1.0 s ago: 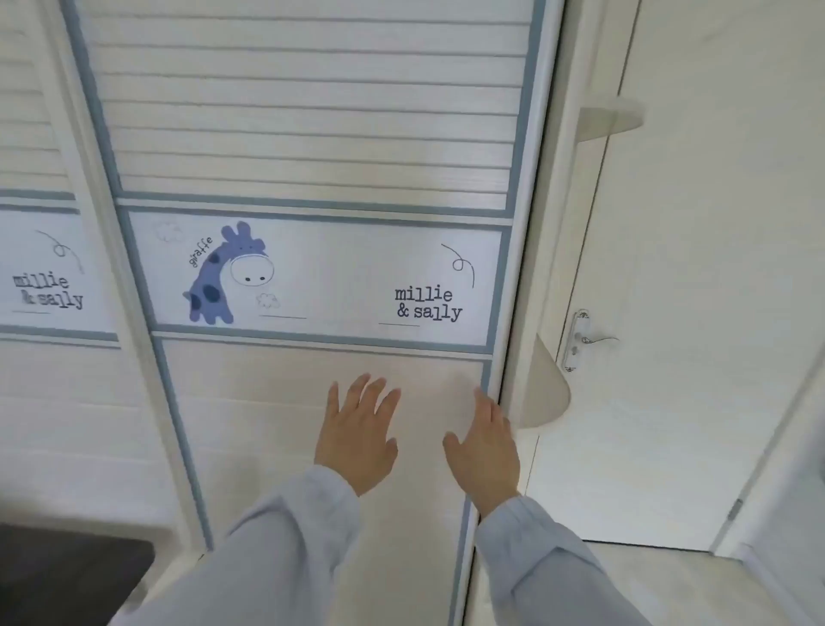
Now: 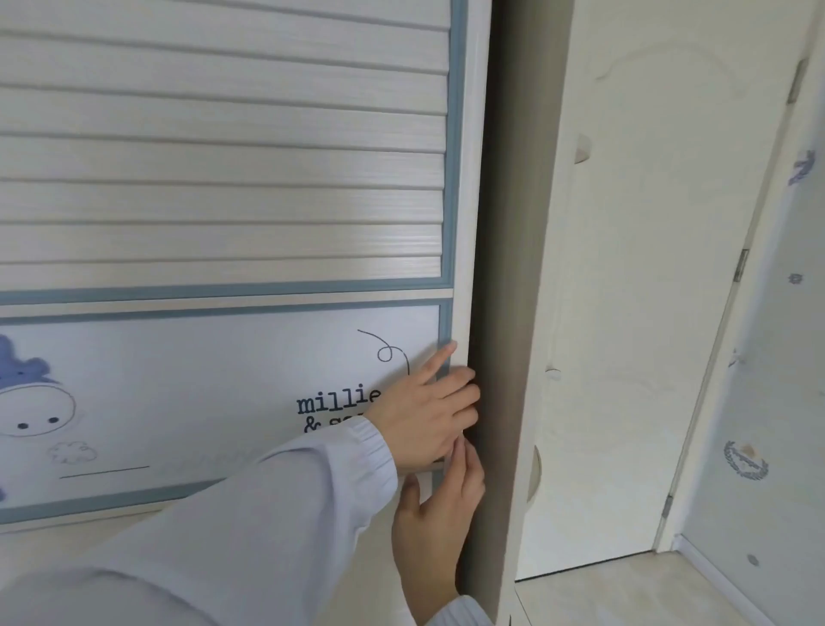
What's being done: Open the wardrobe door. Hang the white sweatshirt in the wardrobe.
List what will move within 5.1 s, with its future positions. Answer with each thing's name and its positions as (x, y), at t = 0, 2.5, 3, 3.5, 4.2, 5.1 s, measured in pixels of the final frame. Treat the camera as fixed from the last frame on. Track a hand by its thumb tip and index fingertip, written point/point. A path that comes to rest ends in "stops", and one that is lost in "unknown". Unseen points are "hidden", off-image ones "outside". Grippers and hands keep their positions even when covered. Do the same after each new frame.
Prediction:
white louvered sliding wardrobe door: (219, 348) hidden outside outside stops

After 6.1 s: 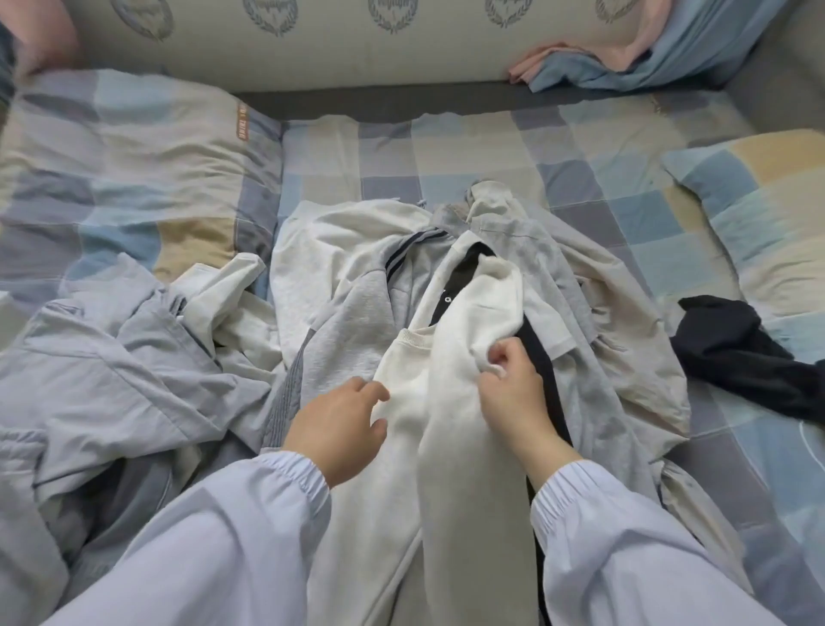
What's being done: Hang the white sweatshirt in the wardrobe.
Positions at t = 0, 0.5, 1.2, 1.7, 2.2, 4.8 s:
white sweatshirt: (438, 452) outside hidden hidden hidden hidden
left hand: (382, 407)/(391, 382) (536, 416)/(525, 396) unknown

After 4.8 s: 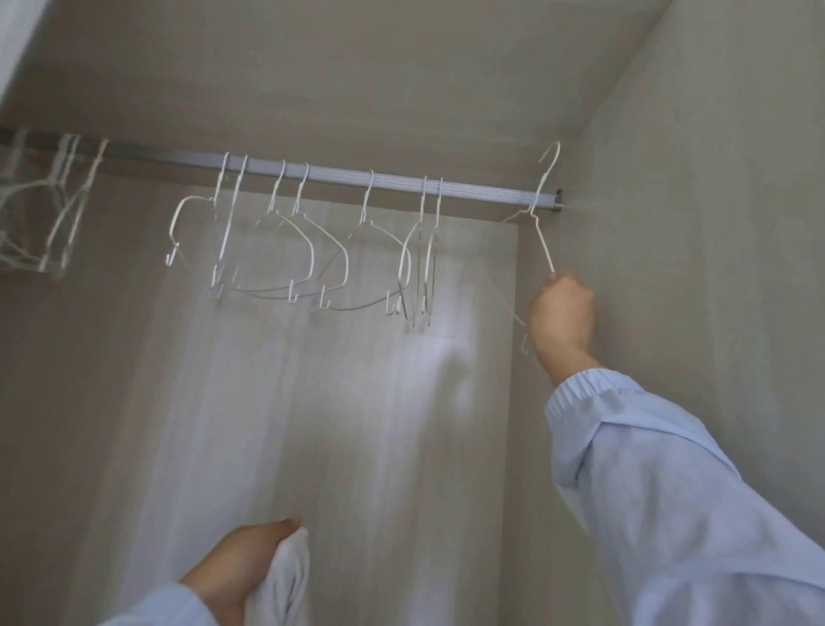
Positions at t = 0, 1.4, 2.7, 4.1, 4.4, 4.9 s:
white wire hanger: hidden outside outside outside outside (373, 617)

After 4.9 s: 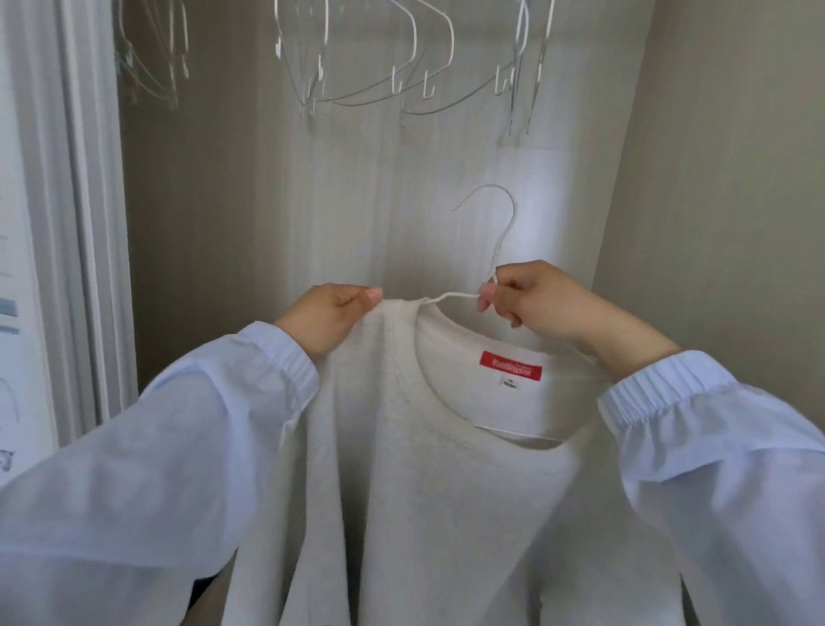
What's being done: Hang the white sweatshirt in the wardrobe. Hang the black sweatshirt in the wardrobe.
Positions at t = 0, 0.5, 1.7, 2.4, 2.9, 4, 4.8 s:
white sweatshirt: (438, 510) (440, 495) (693, 237) (623, 159) outside stops
white wire hanger: (496, 329) (545, 312) outside outside outside hidden hidden
left hand: (379, 291)/(376, 320) (312, 310)/(322, 327) (539, 240)/(543, 233) (448, 198)/(453, 204) (410, 222)/(419, 228) unknown
right hand: (480, 282)/(482, 307) (539, 273)/(540, 298) outside outside outside/(658, 42) unknown

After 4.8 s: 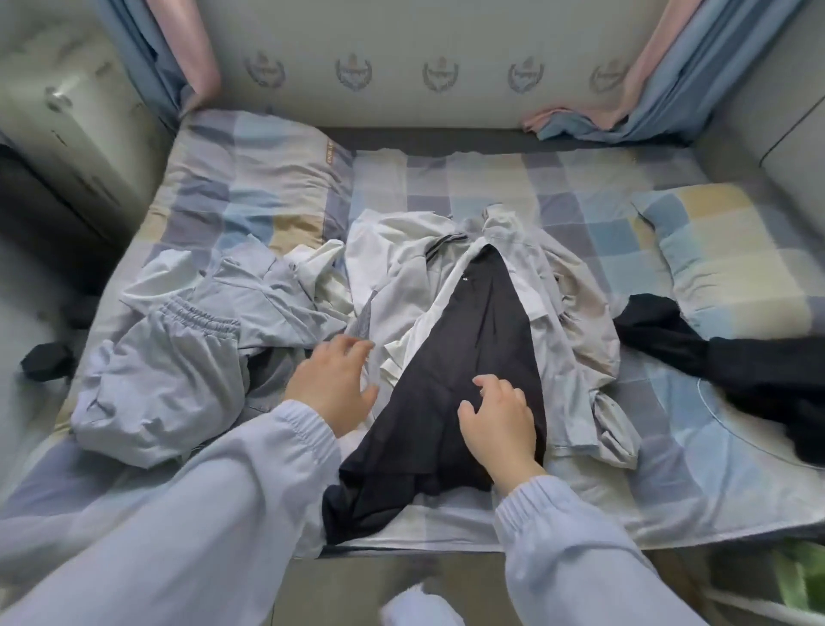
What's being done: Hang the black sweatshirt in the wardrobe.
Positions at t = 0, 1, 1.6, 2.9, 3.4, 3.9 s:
black sweatshirt: (451, 387) (475, 360) (490, 320) hidden hidden hidden
left hand: (378, 373)/(372, 331) (459, 346)/(466, 341) (467, 237)/(482, 271) unknown
right hand: (469, 397)/(475, 373) (468, 318)/(475, 332) (499, 255)/(483, 260) unknown

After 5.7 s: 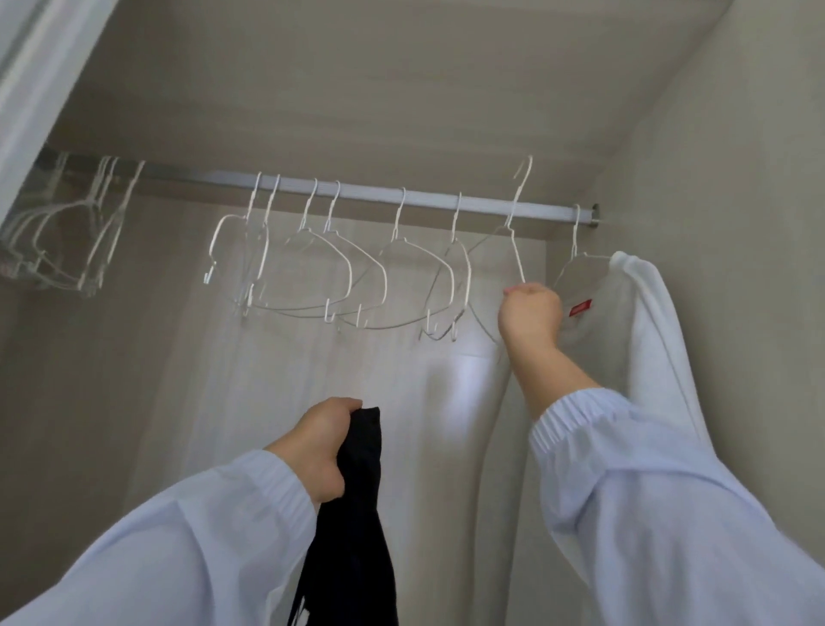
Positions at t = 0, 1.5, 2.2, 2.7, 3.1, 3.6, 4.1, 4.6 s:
black sweatshirt: (351, 536) outside outside outside outside outside outside outside
white wire hanger: (505, 278) outside outside outside (319, 620) (212, 586) (190, 584) outside
left hand: (371, 407)/(383, 422) (316, 573)/(291, 606) (329, 580)/(333, 574) (309, 589)/outside (268, 533)/(220, 583) (152, 557)/(110, 612) (138, 568)/(112, 615) outside
right hand: (521, 290)/(506, 290) outside outside (395, 594)/outside outside outside outside (409, 597)/(389, 604)

